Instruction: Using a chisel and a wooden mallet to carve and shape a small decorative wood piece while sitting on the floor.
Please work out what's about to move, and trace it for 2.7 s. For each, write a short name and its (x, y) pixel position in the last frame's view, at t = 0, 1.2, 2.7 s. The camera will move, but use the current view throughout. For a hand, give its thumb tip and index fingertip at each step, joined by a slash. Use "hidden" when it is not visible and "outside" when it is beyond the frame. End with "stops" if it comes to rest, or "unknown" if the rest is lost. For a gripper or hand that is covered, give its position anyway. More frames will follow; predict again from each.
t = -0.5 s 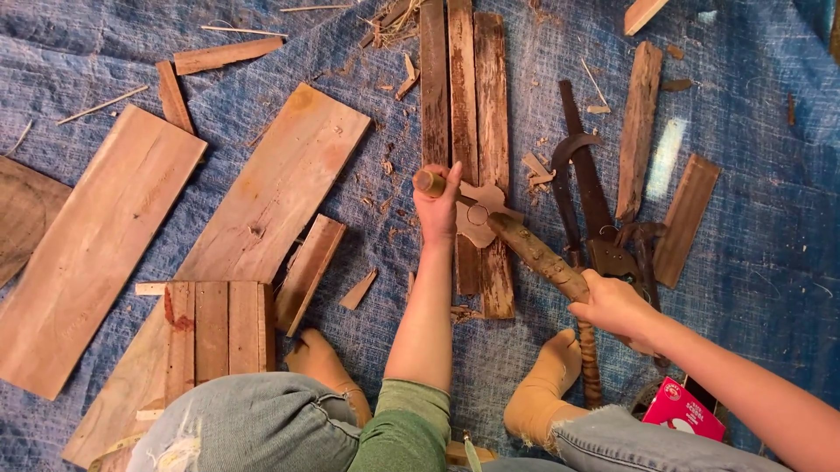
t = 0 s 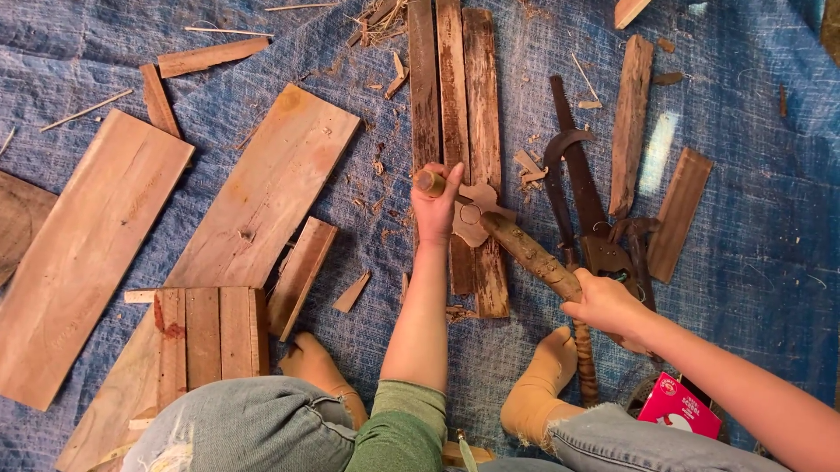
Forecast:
wooden mallet stick: (542, 265) (524, 205) (533, 262)
chisel with wooden handle: (437, 186) (461, 194) (487, 164)
left hand: (462, 166)/(452, 184) (492, 186)/(484, 183) (513, 170)/(501, 165)
right hand: (566, 310)/(576, 285) (571, 257)/(588, 213) (571, 303)/(580, 276)

